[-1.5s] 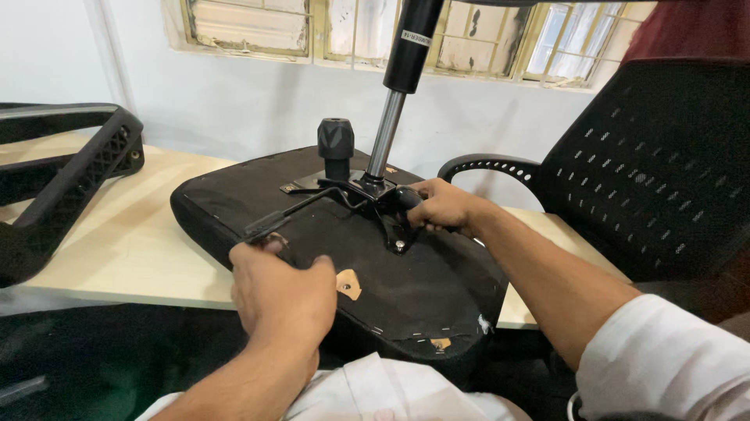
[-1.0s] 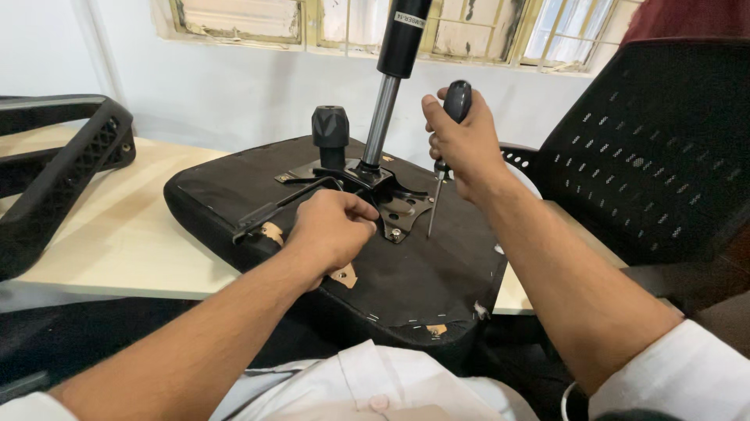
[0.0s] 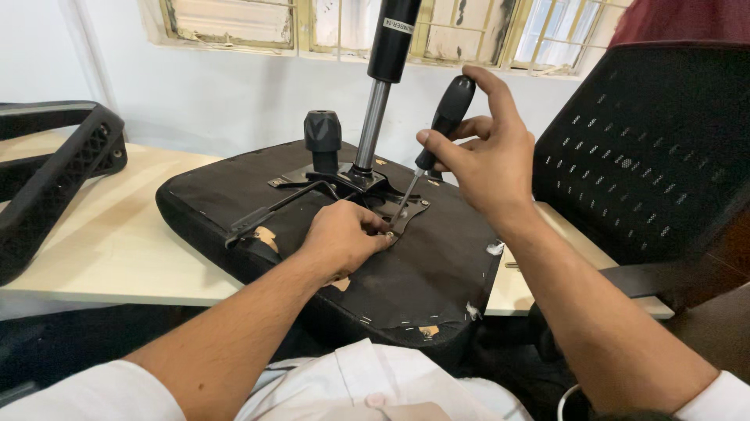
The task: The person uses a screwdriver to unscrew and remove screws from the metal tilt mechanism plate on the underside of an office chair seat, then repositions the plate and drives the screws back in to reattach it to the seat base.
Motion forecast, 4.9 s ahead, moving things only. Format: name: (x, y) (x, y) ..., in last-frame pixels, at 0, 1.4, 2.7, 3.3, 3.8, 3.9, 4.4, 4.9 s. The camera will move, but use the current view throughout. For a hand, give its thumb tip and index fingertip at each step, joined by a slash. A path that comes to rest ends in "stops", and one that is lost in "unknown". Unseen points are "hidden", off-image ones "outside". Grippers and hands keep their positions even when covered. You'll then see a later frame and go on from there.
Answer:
black-handled screwdriver: (429, 152) (412, 160) (412, 153) (413, 156) (416, 157) stops
left hand: (389, 243)/(382, 228) (383, 239)/(382, 226) (379, 236)/(380, 222) stops
right hand: (425, 135)/(468, 71) (406, 131)/(424, 69) (422, 123)/(431, 75) (413, 124)/(424, 75) (416, 125)/(432, 76) (421, 123)/(435, 75) (426, 122)/(434, 76) (431, 118)/(436, 74)

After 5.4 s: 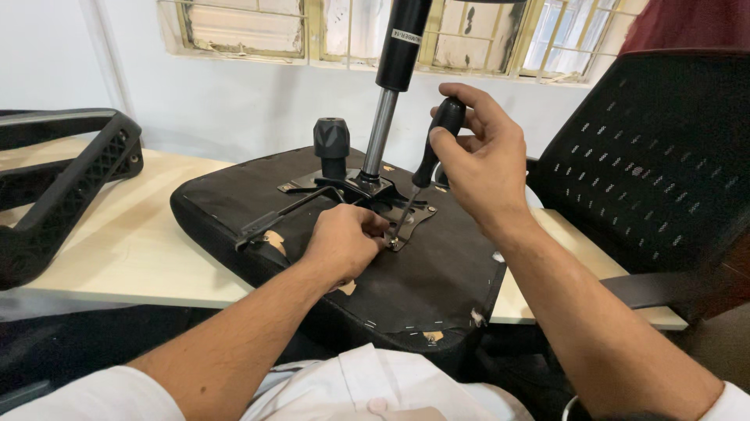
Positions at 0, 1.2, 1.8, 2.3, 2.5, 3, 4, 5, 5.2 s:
black-handled screwdriver: (427, 167) (425, 167) (431, 168) (428, 167) (429, 168) (426, 166) (414, 171) stops
left hand: (383, 242)/(385, 226) (385, 241)/(386, 230) (384, 241)/(385, 228) (391, 247)/(389, 232) (388, 246)/(389, 234) (385, 244)/(390, 232) (397, 247)/(389, 235) stops
right hand: (433, 130)/(441, 85) (424, 129)/(440, 88) (447, 131)/(461, 92) (437, 136)/(452, 94) (444, 136)/(460, 84) (435, 139)/(447, 77) (408, 147)/(414, 92) (398, 150)/(410, 95) (407, 145)/(416, 91)

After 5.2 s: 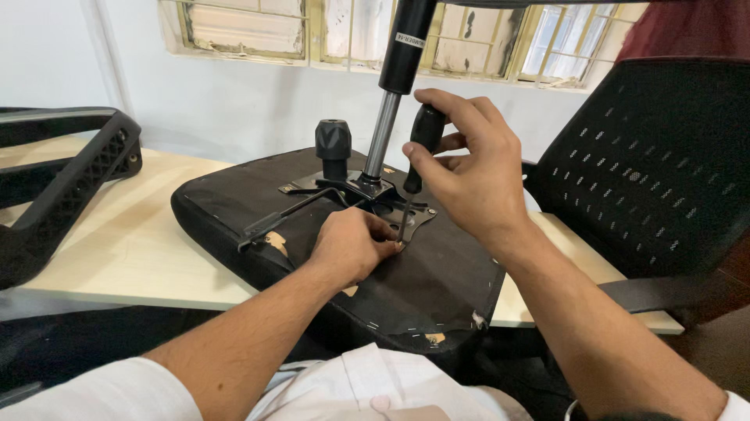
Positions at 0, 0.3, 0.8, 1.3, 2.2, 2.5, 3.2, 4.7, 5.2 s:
left hand: (397, 249)/(390, 239) (400, 248)/(392, 237) (398, 250)/(389, 235) (387, 243)/(386, 231) (385, 240)/(389, 231) (384, 239)/(391, 233) (385, 242)/(390, 236) (388, 245)/(389, 234) (392, 246)/(394, 239)
right hand: (409, 146)/(419, 93) (407, 151)/(412, 96) (418, 144)/(423, 97) (424, 140)/(430, 95) (403, 159)/(400, 93) (404, 160)/(404, 94) (416, 150)/(423, 94) (423, 143)/(436, 75) (427, 145)/(441, 83)

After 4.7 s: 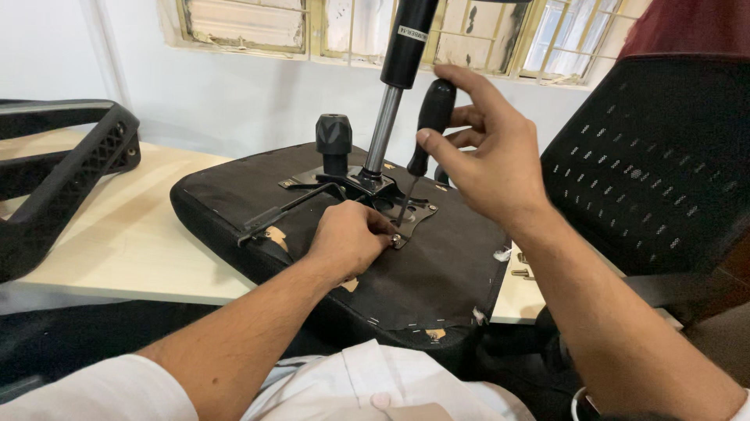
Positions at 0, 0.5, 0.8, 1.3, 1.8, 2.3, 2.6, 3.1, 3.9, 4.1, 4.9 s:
black-handled screwdriver: (421, 154) (424, 160) (418, 164) (419, 163) (421, 164) (413, 168) (416, 166) (413, 170) (409, 168) (405, 170) (411, 169)
right hand: (425, 137)/(439, 68) (428, 139)/(444, 76) (419, 144)/(433, 81) (421, 145)/(435, 84) (423, 145)/(437, 86) (404, 144)/(416, 85) (425, 141)/(422, 86) (416, 144)/(412, 94) (410, 141)/(417, 88) (402, 149)/(403, 98) (405, 146)/(410, 92)

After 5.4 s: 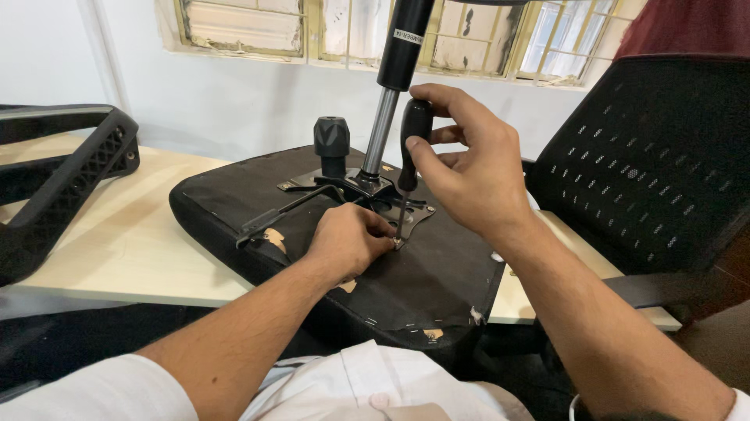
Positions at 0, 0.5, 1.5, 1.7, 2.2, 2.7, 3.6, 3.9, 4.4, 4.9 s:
right hand: (411, 142)/(412, 87) (419, 138)/(421, 89) (406, 148)/(400, 95) (408, 151)/(404, 83) (395, 154)/(392, 90) (398, 152)/(400, 82) (393, 150)/(394, 88) (410, 145)/(432, 79) (414, 148)/(429, 92) (419, 175)/(435, 95)

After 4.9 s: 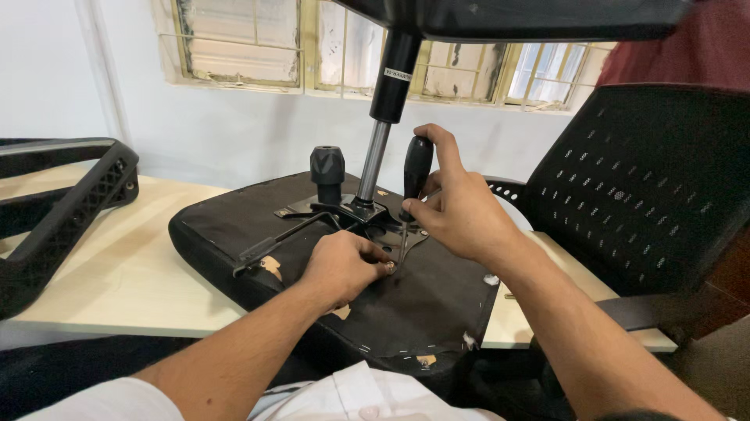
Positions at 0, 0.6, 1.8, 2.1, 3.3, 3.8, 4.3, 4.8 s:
right hand: (410, 206)/(423, 132) (408, 206)/(416, 132) (406, 189)/(430, 115) (403, 195)/(426, 121) (394, 184)/(413, 132) (403, 172)/(414, 133) (402, 172)/(407, 137) (406, 167)/(408, 133)

